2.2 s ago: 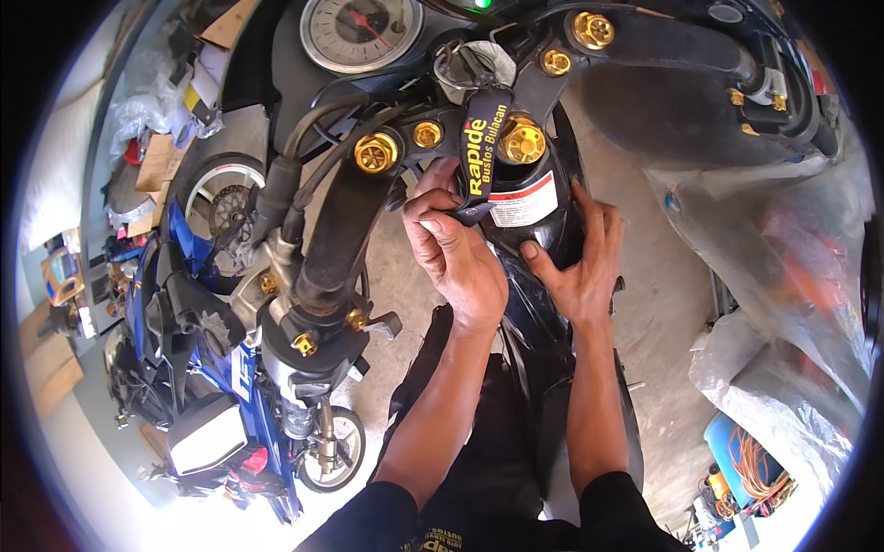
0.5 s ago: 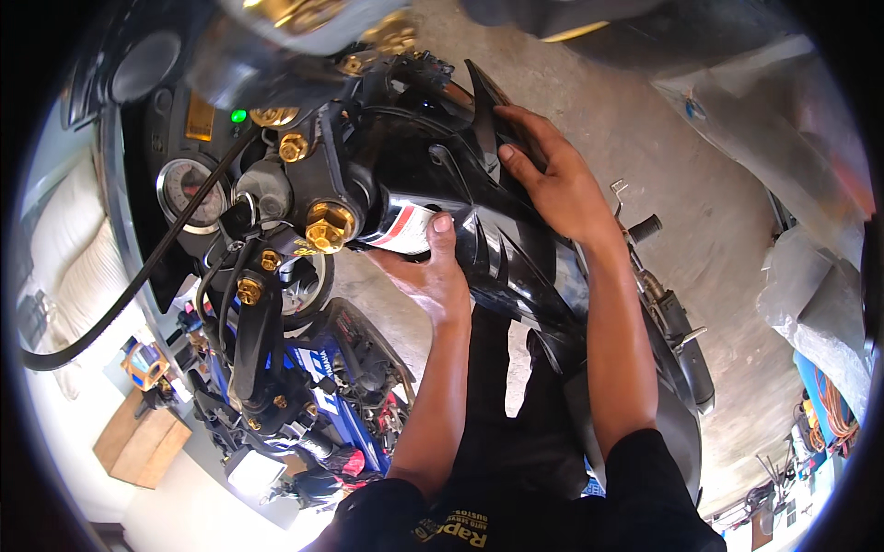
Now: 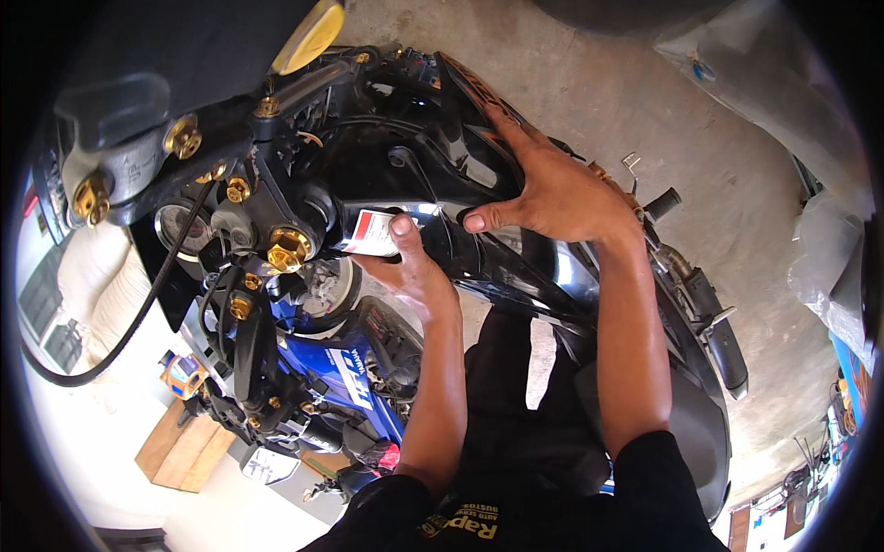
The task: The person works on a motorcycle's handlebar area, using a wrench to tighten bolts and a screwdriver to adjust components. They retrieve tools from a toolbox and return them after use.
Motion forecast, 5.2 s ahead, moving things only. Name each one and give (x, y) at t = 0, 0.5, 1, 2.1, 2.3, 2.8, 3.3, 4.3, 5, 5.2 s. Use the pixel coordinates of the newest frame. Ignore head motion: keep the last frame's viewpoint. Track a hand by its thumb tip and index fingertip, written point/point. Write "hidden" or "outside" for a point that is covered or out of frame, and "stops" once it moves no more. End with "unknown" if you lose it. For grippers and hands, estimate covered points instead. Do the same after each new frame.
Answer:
small chrome socket with bit: hidden hidden hidden hidden hidden (664, 496) (623, 539) outside stops
glossy black cover panel with warning sticker: (456, 246) (455, 252) (460, 260) (468, 242) (488, 246) (488, 246) (488, 246) hidden hidden hidden
left hand: (394, 214)/(350, 227) (371, 230)/(343, 225) (362, 231)/(344, 224) (412, 192)/(356, 212) (414, 257)/(366, 238) (437, 392)/(432, 382) (427, 353)/(425, 341) (585, 464)/(585, 453) (678, 549)/(681, 543) outside
right hand: (473, 229)/(504, 111) (569, 188)/(574, 176) (554, 272)/(585, 246) (513, 267)/(490, 211) (544, 244)/(532, 208) (668, 488)/(672, 483) outside outside outside outside

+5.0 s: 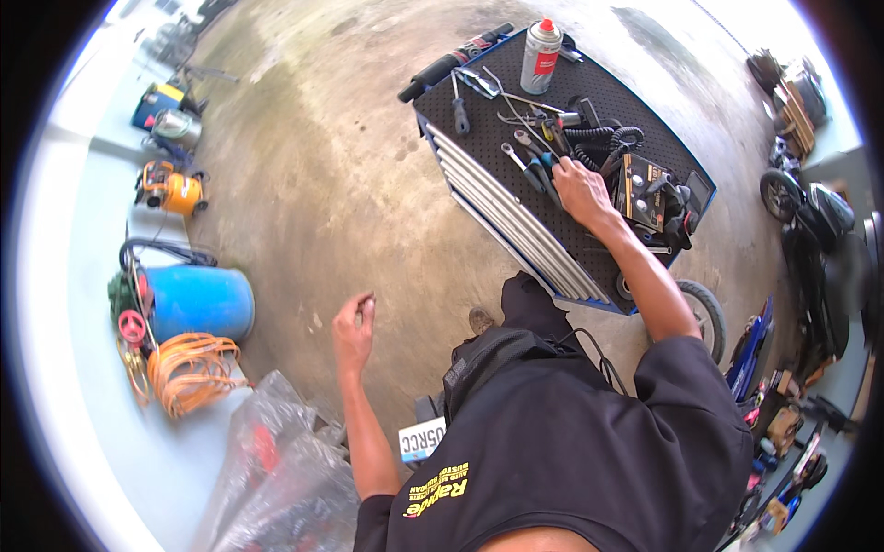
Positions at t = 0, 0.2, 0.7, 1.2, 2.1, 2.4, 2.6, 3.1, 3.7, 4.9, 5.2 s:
ratchet wrench with dark handle: (522, 167) (522, 167) (516, 170) (501, 106) (474, 112) (508, 134) (529, 148) (532, 251) (408, 334) (495, 259) (509, 371)
small chrome socket with bit: (583, 201) (579, 193) (569, 174) (518, 101) (512, 89) (535, 107) (548, 118) (571, 232) hidden (513, 246) (523, 364)
left hand: (374, 304)/(372, 298) (419, 192)/(421, 185) (498, 158)/(504, 149) (500, 103)/(506, 97) (494, 79)/(522, 89) (532, 97)/(552, 97) (535, 108)/(554, 105) (532, 40)/(547, 37) (544, 45)/(546, 44) (510, 110)/(496, 131) (550, 350)/(535, 381)
right hand: (561, 180)/(561, 176) (559, 185)/(566, 181) (568, 172)/(574, 169) (535, 98)/(531, 100) (528, 94)/(528, 97) (551, 104)/(548, 99) (562, 129)/(551, 116) (583, 232)/(581, 227) (449, 358)/(449, 357) (480, 251)/(525, 250) (499, 362)/(546, 381)

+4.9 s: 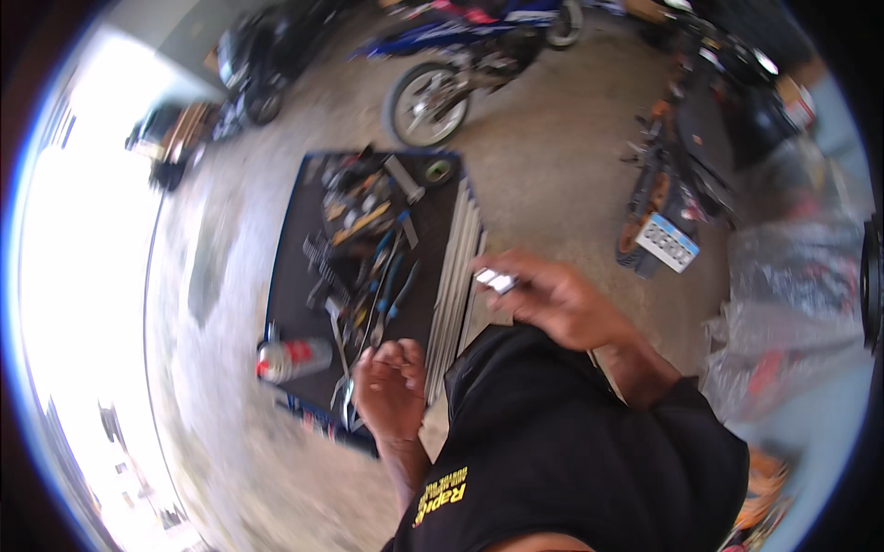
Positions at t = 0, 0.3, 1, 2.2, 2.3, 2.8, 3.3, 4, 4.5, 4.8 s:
ratchet wrench with dark handle: (506, 284) (584, 209) (634, 52) outside outside outside outside outside outside outside
small chrome socket with bit: (486, 276) (567, 206) (628, 46) outside outside hidden hidden outside outside outside
left hand: (365, 354)/(391, 354) (540, 193)/(569, 188) (616, 44)/(625, 56) outside outside outside outside outside stops
right hand: (509, 299)/(482, 265) (581, 224)/(568, 177) (637, 43)/(624, 36) (709, 36)/(714, 41) (714, 40)/(719, 45) (717, 48)/(718, 47) outside stops

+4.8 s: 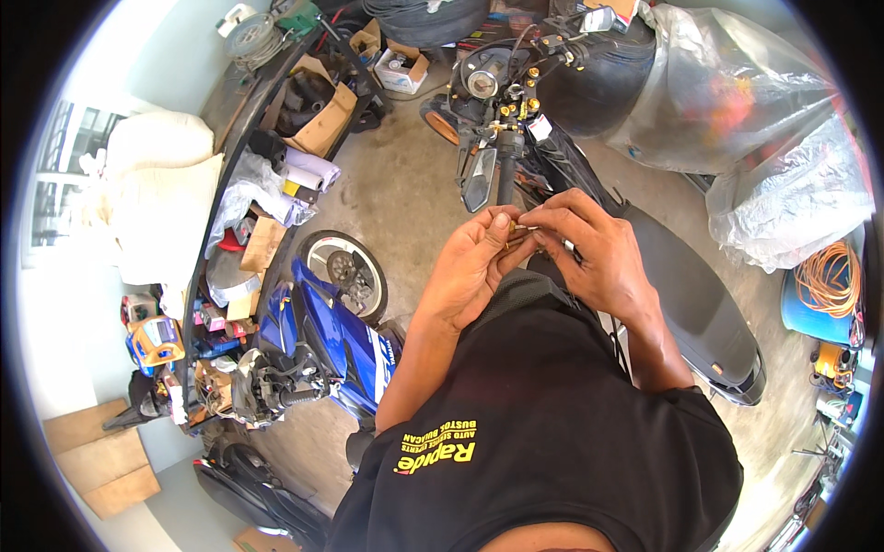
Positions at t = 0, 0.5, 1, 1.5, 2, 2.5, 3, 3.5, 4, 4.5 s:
ratchet wrench with dark handle: (569, 246) (620, 205) (616, 137) (565, 121) hidden hidden hidden hidden hidden hidden
small chrome socket with bit: (552, 211) (589, 182) (600, 131) (551, 124) hidden hidden hidden hidden hidden hidden
small gold bolt: (517, 226) (575, 180) (591, 134) (544, 126) hidden hidden hidden hidden hidden hidden
left hand: (499, 211)/(522, 214) (563, 164)/(567, 176) (581, 131)/(584, 136) (548, 131)/(550, 133) (531, 172)/(527, 168) (544, 149)/(545, 156) (549, 147)/(550, 146) (537, 157)/(536, 153) (523, 168)/(520, 166) (523, 174)/(519, 176)
right hand: (543, 235)/(538, 219) (593, 188)/(595, 174) (601, 132)/(598, 129) (556, 123)/(552, 124) (543, 120)/(542, 118) (538, 121)/(537, 120) (542, 115)/(538, 107) stops

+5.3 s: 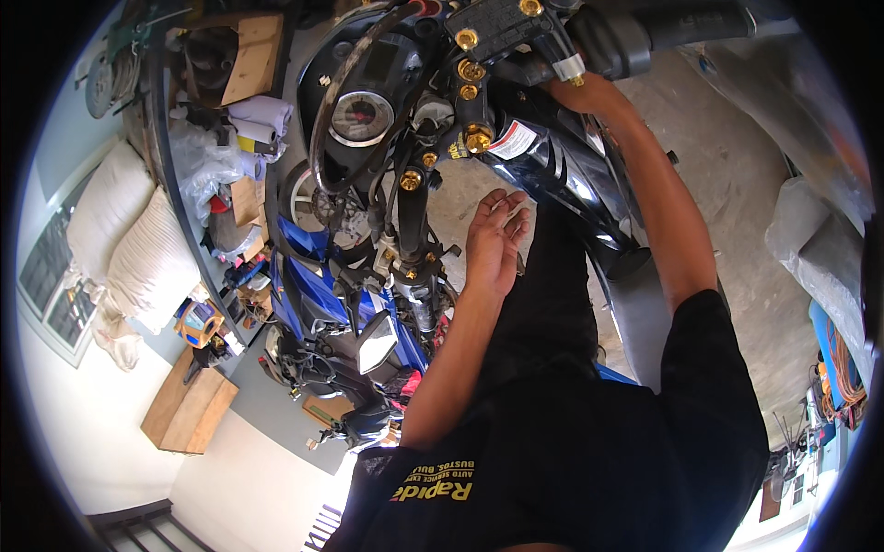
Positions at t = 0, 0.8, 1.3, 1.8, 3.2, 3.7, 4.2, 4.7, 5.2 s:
ratchet wrench with dark handle: hidden (495, 447) (465, 460) (459, 461) (462, 188) (472, 163) (472, 165) (472, 161) (449, 174)
small chrome socket with bit: hidden (480, 434) (456, 452) (448, 452) (451, 171) (465, 145) (468, 145) (474, 137) (472, 146)
small gold bolt: hidden (465, 409) (449, 442) (441, 446) hidden (470, 135) (476, 134) (481, 129) (480, 137)
left hand: (505, 205)/(502, 187) (448, 407)/(459, 394) (434, 442)/(445, 433) (429, 446)/(441, 432) (443, 148)/(452, 145) (459, 117)/(470, 116) (468, 123)/(476, 118) (456, 125)/(465, 119) (467, 141)/(472, 132)
right hand: (539, 80)/(544, 74) (470, 426)/(478, 431) (452, 445)/(456, 457) (453, 450)/(454, 459) (444, 182)/(456, 173) (457, 151)/(466, 149) (460, 151)/(467, 148) (470, 144)/(465, 140) (470, 154)/(460, 145)

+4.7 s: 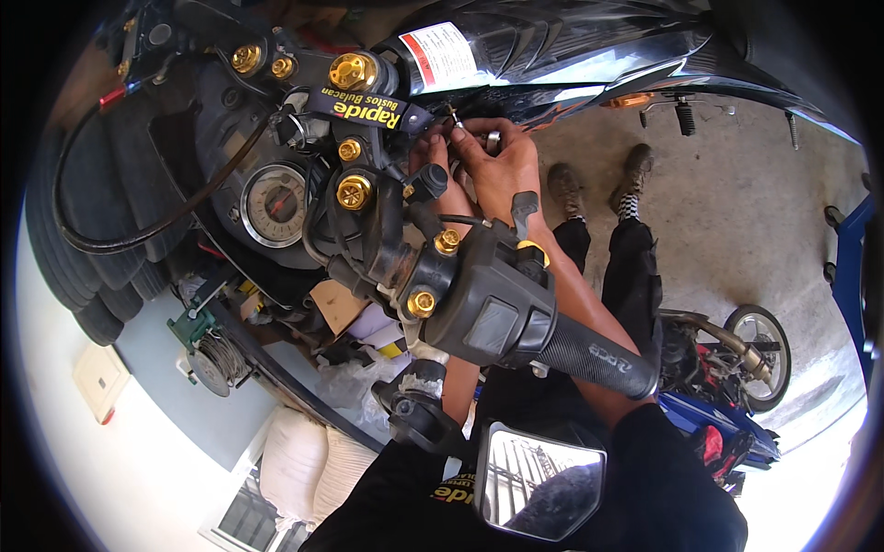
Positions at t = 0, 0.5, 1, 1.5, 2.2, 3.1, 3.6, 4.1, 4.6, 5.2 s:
ratchet wrench with dark handle: (493, 142) (488, 178) (493, 158) (494, 162) (472, 209) (477, 213) (477, 210) (477, 207) (476, 205) (507, 205)
left hand: (431, 135)/(439, 126) (454, 131)/(453, 122) (442, 131)/(449, 123) (450, 135)/(458, 131) (451, 137)/(458, 128) (458, 136)/(464, 127) (456, 135)/(465, 124) (456, 132)/(462, 125) (461, 128)/(466, 122) (453, 125)/(460, 121)
right hand: (460, 130)/(463, 137) (468, 135)/(459, 144) (466, 139)/(463, 151) (467, 140)/(464, 151) (476, 124)/(456, 141) (480, 133)/(461, 146) (483, 128)/(466, 148) (479, 122)/(460, 140) (478, 128)/(459, 136) (492, 172)/(484, 155)

